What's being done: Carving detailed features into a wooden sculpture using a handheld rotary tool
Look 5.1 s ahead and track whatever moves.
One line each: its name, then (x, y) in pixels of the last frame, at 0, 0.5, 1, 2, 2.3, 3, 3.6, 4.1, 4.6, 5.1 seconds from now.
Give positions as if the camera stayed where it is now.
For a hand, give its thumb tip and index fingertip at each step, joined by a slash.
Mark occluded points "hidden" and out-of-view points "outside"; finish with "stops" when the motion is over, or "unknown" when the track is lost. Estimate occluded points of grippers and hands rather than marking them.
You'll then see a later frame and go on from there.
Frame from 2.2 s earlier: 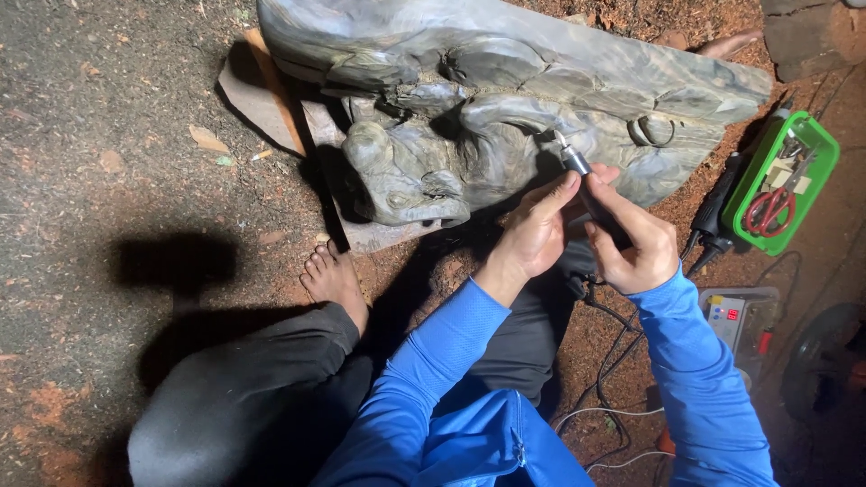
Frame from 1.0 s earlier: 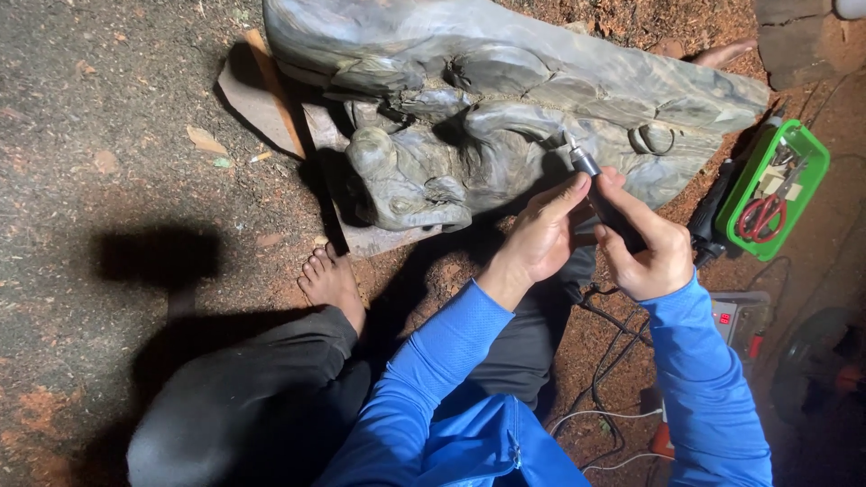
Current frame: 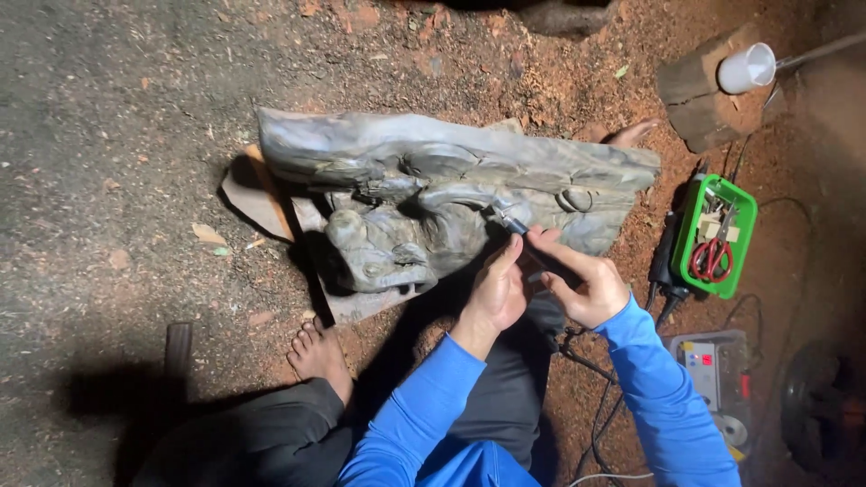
black handheld rotary tool: (537, 249) (534, 247) (537, 247) (541, 243) (522, 261) (508, 249) stops
left hand: (518, 231)/(539, 224) (512, 227)/(536, 220) (514, 226)/(538, 220) (522, 223)/(544, 218) (508, 235)/(525, 233) (486, 226)/(513, 222) stops
right hand: (538, 276)/(528, 240) (537, 275)/(528, 236) (535, 278)/(526, 240) (540, 269)/(532, 227) (524, 285)/(514, 245) (506, 277)/(498, 231) stops

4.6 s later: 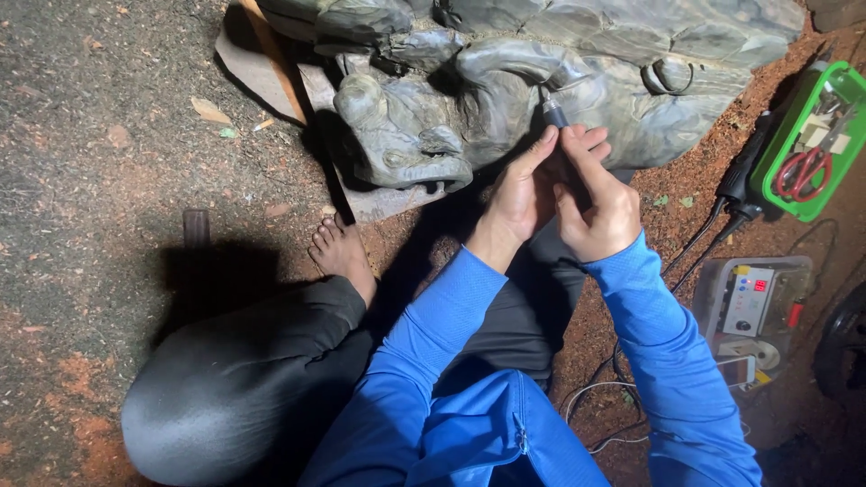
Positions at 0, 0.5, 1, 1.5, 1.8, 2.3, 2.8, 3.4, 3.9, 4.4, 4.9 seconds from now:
black handheld rotary tool: (567, 157) (561, 155) (557, 156) (547, 158) (543, 157) (539, 162) (542, 161) (541, 160) (544, 160) stops
left hand: (546, 128)/(581, 124) (544, 125)/(578, 124) (544, 121)/(574, 122) (554, 120)/(564, 129) (559, 118)/(561, 132) (553, 125)/(551, 135) (555, 123)/(553, 136) (558, 118)/(558, 133) (558, 118)/(559, 132) (561, 119)/(560, 132) (563, 124)/(560, 137)
right hand: (560, 190)/(563, 133) (553, 187)/(558, 132) (547, 188)/(555, 131) (537, 189)/(551, 135) (532, 187)/(548, 135) (527, 189)/(547, 141) (530, 186)/(549, 140) (532, 184)/(550, 140) stops

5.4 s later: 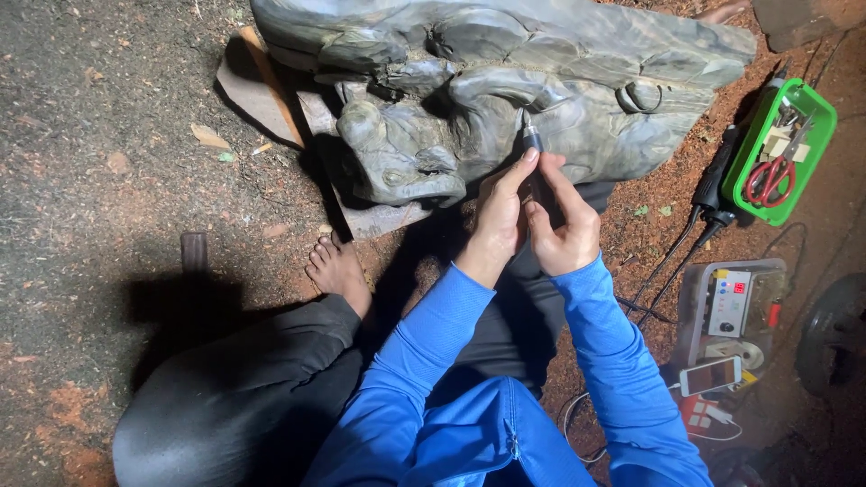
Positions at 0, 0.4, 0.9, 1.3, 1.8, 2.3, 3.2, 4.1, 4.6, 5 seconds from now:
black handheld rotary tool: (541, 181) (548, 183) (582, 185) (583, 174) (589, 170) (598, 171) (600, 167) (593, 174) (591, 178) (606, 165)
left hand: (548, 143)/(551, 157) (556, 144)/(557, 157) (574, 152)/(584, 158) (559, 140)/(576, 144) (568, 140)/(581, 137) (571, 149)/(593, 144) (574, 146)/(586, 148) (568, 154)/(582, 161) (573, 147)/(581, 151) (584, 142)/(595, 148)
right hand: (531, 203)/(543, 159) (540, 207)/(552, 161) (577, 217)/(571, 169) (577, 201)/(567, 158) (589, 197)/(573, 151) (615, 201)/(591, 148) (614, 198)/(597, 141) (604, 207)/(594, 151) (593, 202)/(581, 153) (615, 195)/(609, 138)

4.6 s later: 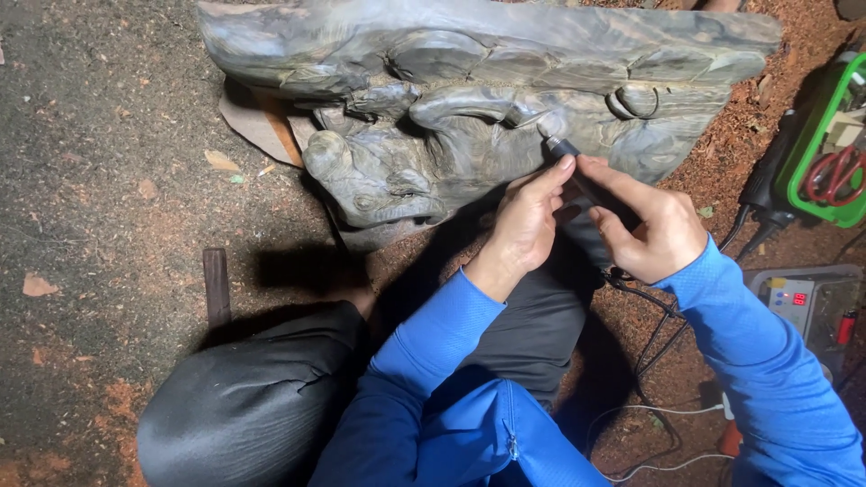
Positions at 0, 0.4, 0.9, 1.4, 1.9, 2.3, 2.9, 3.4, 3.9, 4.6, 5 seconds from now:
black handheld rotary tool: (594, 187) (613, 172) (616, 171) (619, 229) (501, 246) (481, 223) (488, 221) stops
left hand: (574, 154)/(588, 157) (588, 148)/(605, 152) (588, 150)/(605, 154) (603, 205)/(629, 197) (489, 216)/(500, 217) (463, 196)/(483, 190) (467, 194)/(495, 186) (465, 189)/(489, 181) (467, 186)/(486, 179) (466, 189)/(495, 184) (468, 190)/(492, 185)
right hand: (595, 214)/(581, 162) (623, 205)/(614, 144) (630, 207)/(610, 146) (623, 265)/(628, 207) (503, 269)/(499, 223) (481, 250)/(465, 206) (482, 247)/(464, 198) (481, 243)/(461, 194) (486, 240)/(470, 191) (488, 252)/(463, 196) (490, 249)/(465, 194)

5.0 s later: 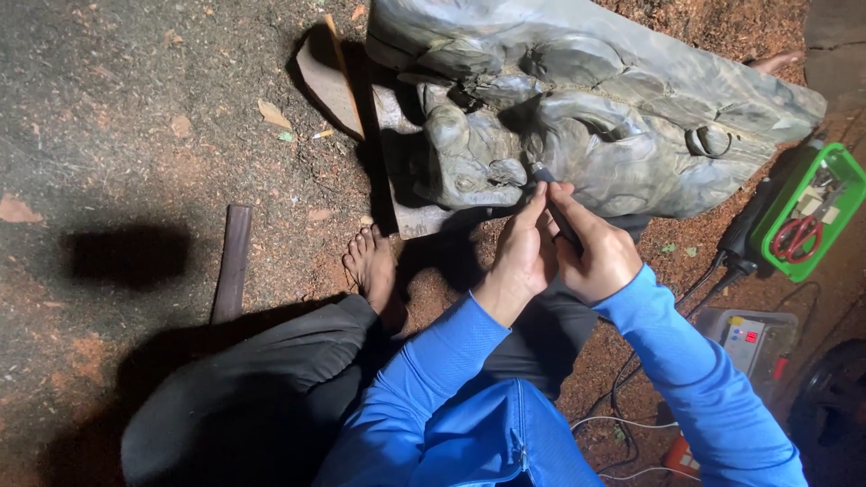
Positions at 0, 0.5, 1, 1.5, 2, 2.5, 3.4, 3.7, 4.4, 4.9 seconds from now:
black handheld rotary tool: (560, 214) (566, 218) (565, 214) (572, 217) (574, 212) (568, 207) (579, 200) (589, 202) (566, 204) (570, 208)
left hand: (543, 186)/(561, 186) (549, 183)/(565, 185) (551, 182)/(567, 183) (556, 183)/(575, 183) (560, 177)/(577, 179) (554, 175)/(570, 174) (558, 167)/(583, 164) (571, 173)/(590, 169) (547, 170)/(578, 169) (562, 173)/(582, 173)
right hand: (561, 244)/(552, 188) (563, 242)/(557, 187) (562, 243)/(557, 188) (571, 249)/(563, 192) (570, 242)/(566, 187) (565, 239)/(562, 180) (577, 226)/(572, 175) (589, 225)/(581, 183) (561, 223)/(557, 173) (564, 223)/(566, 182)

